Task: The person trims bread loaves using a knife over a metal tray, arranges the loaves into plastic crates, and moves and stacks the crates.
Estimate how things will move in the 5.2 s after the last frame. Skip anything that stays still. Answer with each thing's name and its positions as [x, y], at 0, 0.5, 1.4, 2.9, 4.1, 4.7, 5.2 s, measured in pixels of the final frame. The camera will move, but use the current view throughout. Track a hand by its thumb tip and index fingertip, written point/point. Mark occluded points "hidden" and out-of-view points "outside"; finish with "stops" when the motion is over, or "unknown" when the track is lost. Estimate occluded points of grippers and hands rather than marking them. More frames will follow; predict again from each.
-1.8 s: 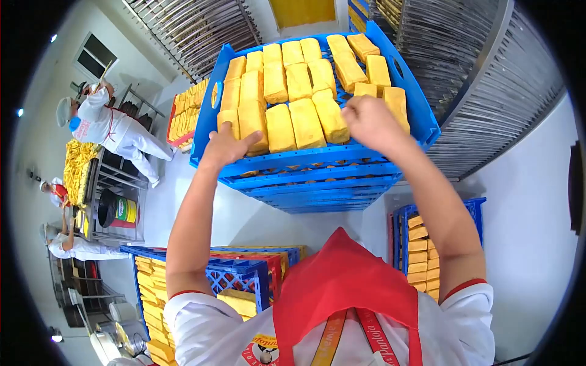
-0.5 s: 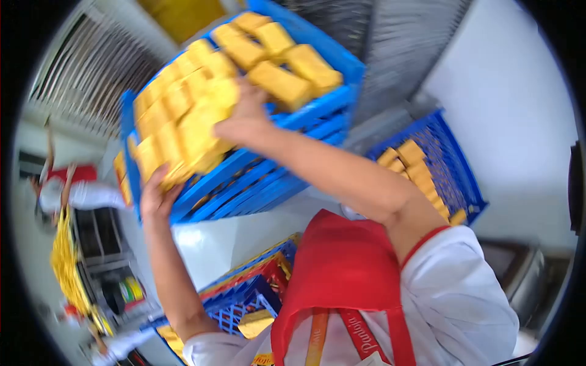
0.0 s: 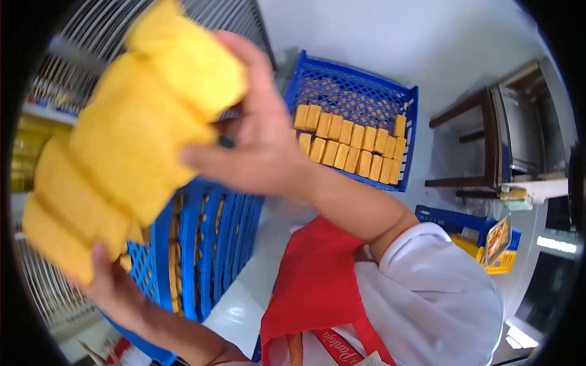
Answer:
row of five yellow loaves: [133, 146] [364, 113] [371, 114] hidden hidden hidden hidden
row of four yellow loaves: hidden hidden hidden hidden hidden [93, 240] [103, 229]
yellow bread loaf: hidden hidden hidden [110, 260] [108, 280] [137, 275] [137, 275]
yellow bread loaf: hidden hidden hidden [109, 316] [111, 341] [128, 330] [128, 330]
yellow bread loaf: hidden hidden hidden [111, 299] [109, 323] [128, 311] [128, 311]
yellow bread loaf: hidden hidden hidden [105, 288] [104, 314] [111, 302] [111, 302]
left hand: [94, 242]/[61, 227] [352, 107]/[335, 99] [363, 121]/[356, 103] [113, 295]/[118, 317] [100, 322]/[105, 311] [90, 263]/[93, 267] [99, 223]/[91, 240]
right hand: [193, 154]/[223, 46] [382, 122]/[394, 117] [376, 127]/[380, 113] [110, 282]/[114, 268] [85, 270]/[96, 259] [90, 207]/[93, 199] [97, 200]/[104, 186]

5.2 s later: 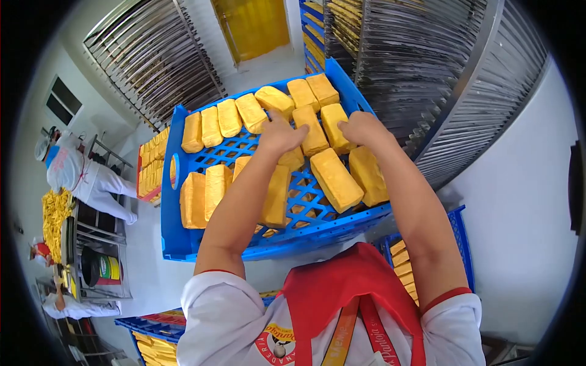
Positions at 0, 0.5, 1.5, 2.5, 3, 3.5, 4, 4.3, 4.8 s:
row of four yellow loaves: [316, 142] [309, 138] [329, 86] [459, 246] [438, 246] stops
left hand: [306, 128]/[267, 114] [332, 139]/[293, 110] [275, 91]/[271, 90] [463, 234]/[463, 226] [436, 232]/[434, 224] [428, 287]/[436, 272] [382, 172]/[386, 149] [196, 127]/[181, 130] [212, 125]/[188, 135]
right hand: [342, 126]/[352, 128] [326, 194]/[340, 160] [384, 86]/[397, 60] [456, 263]/[455, 262] [438, 264]/[442, 264] [424, 286]/[422, 286] [451, 210]/[446, 205] [308, 130]/[312, 134] [261, 111]/[278, 104]

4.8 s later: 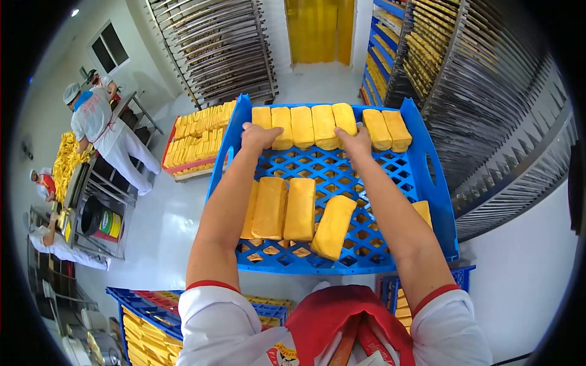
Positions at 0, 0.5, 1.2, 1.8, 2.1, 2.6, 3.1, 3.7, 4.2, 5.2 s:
row of five yellow loaves: [302, 126] [337, 91] [506, 318] [456, 342] [455, 337] stops
pair of yellow loaves: [387, 130] [387, 130] [387, 130] [387, 130] [387, 130] [387, 130] [387, 130] [395, 133] [385, 132] [451, 308]
yellow bread loaf: [422, 215] [422, 215] [422, 215] [422, 215] [422, 215] [422, 215] [422, 215] [441, 201] [489, 226] [442, 308]
left hand: [279, 129]/[247, 129] [290, 96]/[264, 87] [504, 306]/[510, 287] [459, 334]/[461, 323] [441, 336]/[439, 328] [447, 343]/[450, 336] [421, 179]/[414, 168] [410, 128]/[378, 105] [400, 139]/[376, 109] [472, 309]/[458, 300]
right hand: [335, 132]/[350, 128] [370, 105]/[399, 102] [497, 343]/[493, 349] [454, 355]/[449, 362] [429, 361]/[425, 362] [430, 338]/[427, 336] [462, 277]/[461, 269] [452, 188]/[441, 186] [502, 213]/[487, 204] [450, 312]/[446, 306]

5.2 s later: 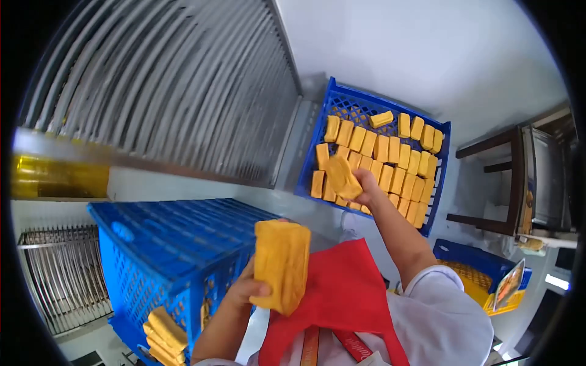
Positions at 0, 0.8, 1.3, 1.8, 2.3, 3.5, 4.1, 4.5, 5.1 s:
pair of yellow loaves: [281, 265] [350, 108] [368, 111] [362, 113] stops
yellow bread loaf: [342, 177] [380, 114] stops
yellow bread loaf: [174, 335] [174, 335] [174, 335] [174, 335] [174, 335] [174, 335] [149, 305] [148, 305] [131, 297]
yellow bread loaf: hidden hidden hidden hidden hidden [170, 362] [166, 354] [159, 361] [143, 350]
yellow bread loaf: [158, 365] [158, 365] [158, 365] [158, 365] [158, 365] [158, 365] [158, 365] [158, 365] [155, 345]
left hand: [270, 281]/[286, 236] [355, 120]/[350, 97] [379, 121]/[367, 103] [356, 178]/[352, 162] [315, 249]/[301, 237] [169, 356]/[162, 359] [160, 350]/[156, 345] [156, 362]/[152, 350] [159, 339]/[145, 339]
right hand: [351, 172]/[341, 172] [383, 116]/[389, 106] [392, 131]/[399, 127] [420, 146]/[425, 137] [390, 135]/[387, 123] [180, 344]/[180, 336] [158, 311]/[143, 291] [157, 310]/[138, 289] [136, 301]/[123, 281]

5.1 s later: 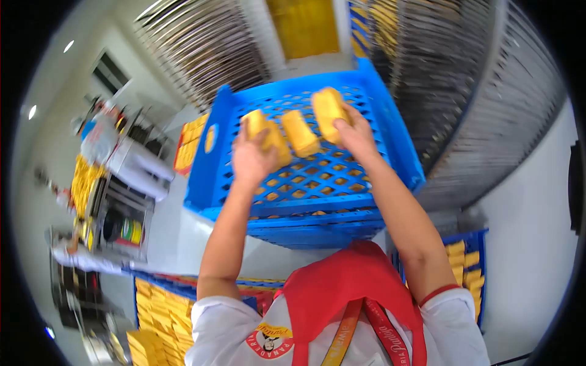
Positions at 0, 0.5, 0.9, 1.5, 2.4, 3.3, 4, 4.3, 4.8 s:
yellow bread loaf: [331, 114] [473, 188] [452, 278] [472, 241] [472, 255] stops
yellow bread loaf: [255, 127] [222, 131] [433, 125] [416, 251] [453, 240] [418, 259] [439, 245] [433, 244] [433, 244]
yellow bread loaf: [276, 145] [262, 133] [481, 173] [429, 262] [457, 254] [470, 243] stops
left hand: [272, 149]/[264, 130] [239, 134]/[228, 129] [442, 195]/[439, 171] [419, 258]/[419, 247] [455, 250]/[459, 240] [416, 264]/[423, 257] [434, 254]/[439, 236] [406, 264]/[411, 252] [427, 245]/[432, 233]
right hand: [334, 122]/[342, 105] [485, 219]/[470, 177] [459, 278]/[456, 279] [470, 239]/[475, 244] [461, 254]/[456, 253] [438, 244]/[439, 245] [443, 244]/[442, 249] [435, 252]/[444, 255] [418, 246]/[414, 246]

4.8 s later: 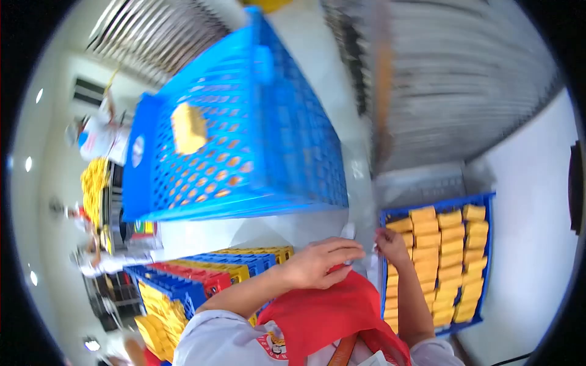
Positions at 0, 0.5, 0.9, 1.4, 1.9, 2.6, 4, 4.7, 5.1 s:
yellow bread loaf: [189, 128] [190, 131] [233, 259] outside outside outside outside outside outside
left hand: [346, 266]/[358, 249] [169, 134]/[188, 113] [240, 115]/[249, 87] outside/[489, 364] outside outside outside outside outside
right hand: [377, 236]/[376, 233] [331, 224]/[339, 216] [393, 322]/[393, 322] outside outside outside outside outside outside

